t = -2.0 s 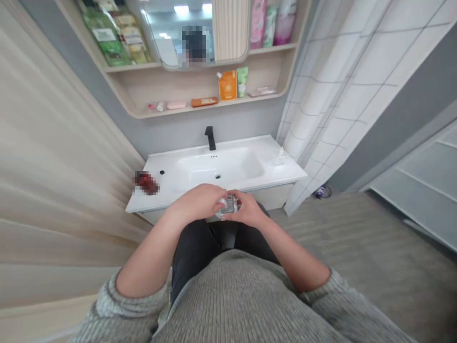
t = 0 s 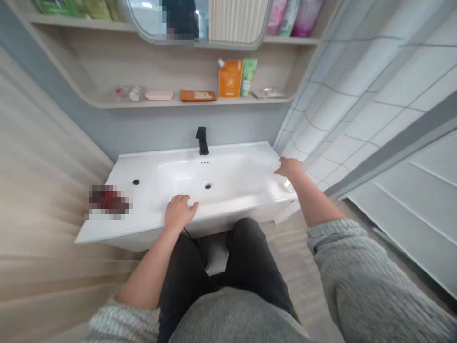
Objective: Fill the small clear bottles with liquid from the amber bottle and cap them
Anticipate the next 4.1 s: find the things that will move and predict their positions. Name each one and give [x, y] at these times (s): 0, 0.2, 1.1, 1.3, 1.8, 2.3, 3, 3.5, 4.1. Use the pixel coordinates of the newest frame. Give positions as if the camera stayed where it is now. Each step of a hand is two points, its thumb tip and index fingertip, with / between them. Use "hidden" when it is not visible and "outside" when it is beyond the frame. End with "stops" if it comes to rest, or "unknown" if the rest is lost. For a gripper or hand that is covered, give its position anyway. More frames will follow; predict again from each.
small clear square bottle: hidden hidden [210, 211] [211, 222] [218, 228] [221, 225] [224, 228] [220, 231] [217, 234]
white pump cap with tube: hidden hidden [202, 209] [204, 217] [210, 224] [211, 221] [215, 229] [209, 230] [205, 230]
left hand: [196, 203]/[190, 199] [196, 203]/[190, 200] [205, 214]/[205, 206] [206, 220]/[205, 214] [212, 226]/[207, 222] [214, 223]/[211, 217] [215, 230]/[219, 218] [209, 233]/[208, 228] [206, 231]/[207, 226]
right hand: [274, 172]/[281, 162] [273, 171]/[278, 161] [207, 228]/[202, 187] [207, 237]/[203, 207] [211, 243]/[209, 218] [213, 240]/[210, 217] [215, 241]/[213, 220] [214, 245]/[212, 225] [212, 247]/[209, 225]

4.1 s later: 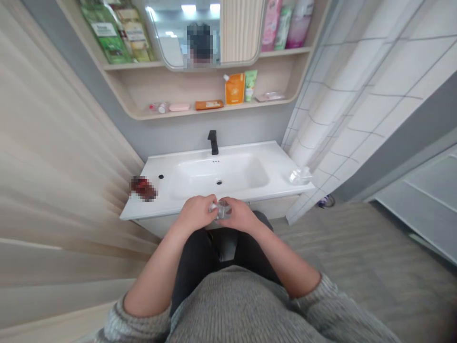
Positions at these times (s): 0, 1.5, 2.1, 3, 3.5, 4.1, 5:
small clear square bottle: [224, 212] [291, 188] [282, 190] [227, 180] [223, 182] [220, 176] [220, 178]
white pump cap with tube: [214, 207] [274, 166] stops
amber bottle: [144, 189] [144, 189] [144, 189] [166, 180] [177, 176] [201, 174] [201, 178]
left hand: [215, 209]/[215, 206] [272, 167]/[269, 167] [261, 168]/[260, 166] unknown
right hand: [219, 222]/[217, 205] [285, 192]/[292, 183] [277, 195]/[283, 185] [222, 184]/[226, 176] [219, 189]/[223, 179] [218, 181]/[220, 172] [217, 185]/[218, 174]

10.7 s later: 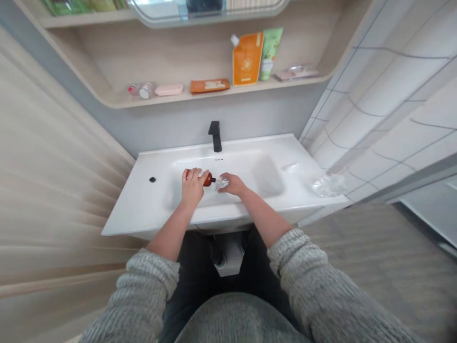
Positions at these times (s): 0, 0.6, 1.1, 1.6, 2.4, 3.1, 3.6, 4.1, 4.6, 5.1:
amber bottle: [199, 177] [198, 176] [198, 175] [198, 174] [199, 168] [202, 162] [205, 159] [209, 155] [210, 155] [204, 159]
left hand: [201, 182]/[209, 171] [201, 181]/[209, 171] [201, 181]/[209, 171] [201, 180]/[209, 169] [201, 175]/[211, 165] [204, 171]/[215, 160] [206, 167]/[218, 160] [211, 165]/[222, 159] [213, 165]/[224, 159] [207, 168]/[219, 158]
right hand: [219, 192]/[219, 178] [219, 192]/[219, 178] [219, 191]/[220, 177] [218, 190]/[219, 175] [217, 187]/[219, 170] [218, 184]/[221, 167] stops

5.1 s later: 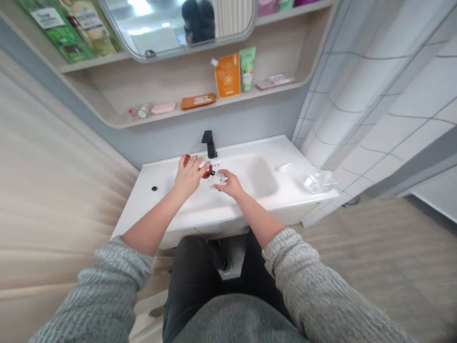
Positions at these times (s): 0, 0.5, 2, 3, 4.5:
small clear square bottle: [219, 180] [217, 182] [256, 187] hidden [216, 193]
white pump cap with tube: [283, 167] [283, 167] [283, 167] hidden [192, 188]
amber bottle: [197, 167] [193, 175] [130, 205] stops
left hand: [200, 175]/[211, 164] [199, 181]/[195, 167] [158, 204]/[142, 197] unknown
right hand: [213, 186]/[217, 173] [213, 188]/[216, 176] [253, 191]/[258, 180] [252, 186]/[255, 174] [214, 200]/[219, 187]

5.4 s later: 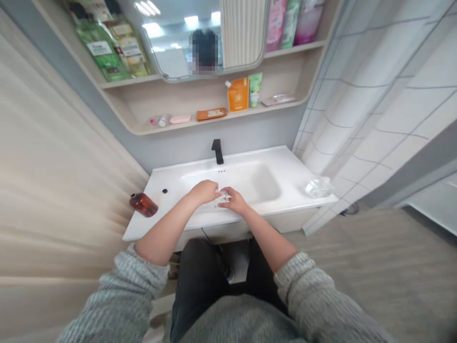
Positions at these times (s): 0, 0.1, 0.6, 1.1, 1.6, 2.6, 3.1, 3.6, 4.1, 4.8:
white pump cap with tube: [218, 191] [219, 191] [220, 189] [221, 188] [221, 191] [220, 194] [220, 195] [221, 196] [221, 194] [228, 192]
left hand: [220, 194]/[217, 193] [220, 195]/[218, 193] [223, 195]/[222, 188] [222, 196]/[223, 187] [222, 193]/[219, 191] [220, 198]/[222, 193] [222, 195]/[217, 194] [219, 198]/[220, 196] [218, 197]/[222, 192] [203, 207]/[201, 206]
right hand: [218, 206]/[221, 192] [218, 206]/[221, 192] [218, 206]/[220, 192] [218, 206]/[220, 193] [218, 207]/[220, 193] [217, 207]/[220, 193] [218, 208]/[219, 194] [218, 208]/[220, 195] [218, 207]/[220, 195] [224, 198]/[230, 189]

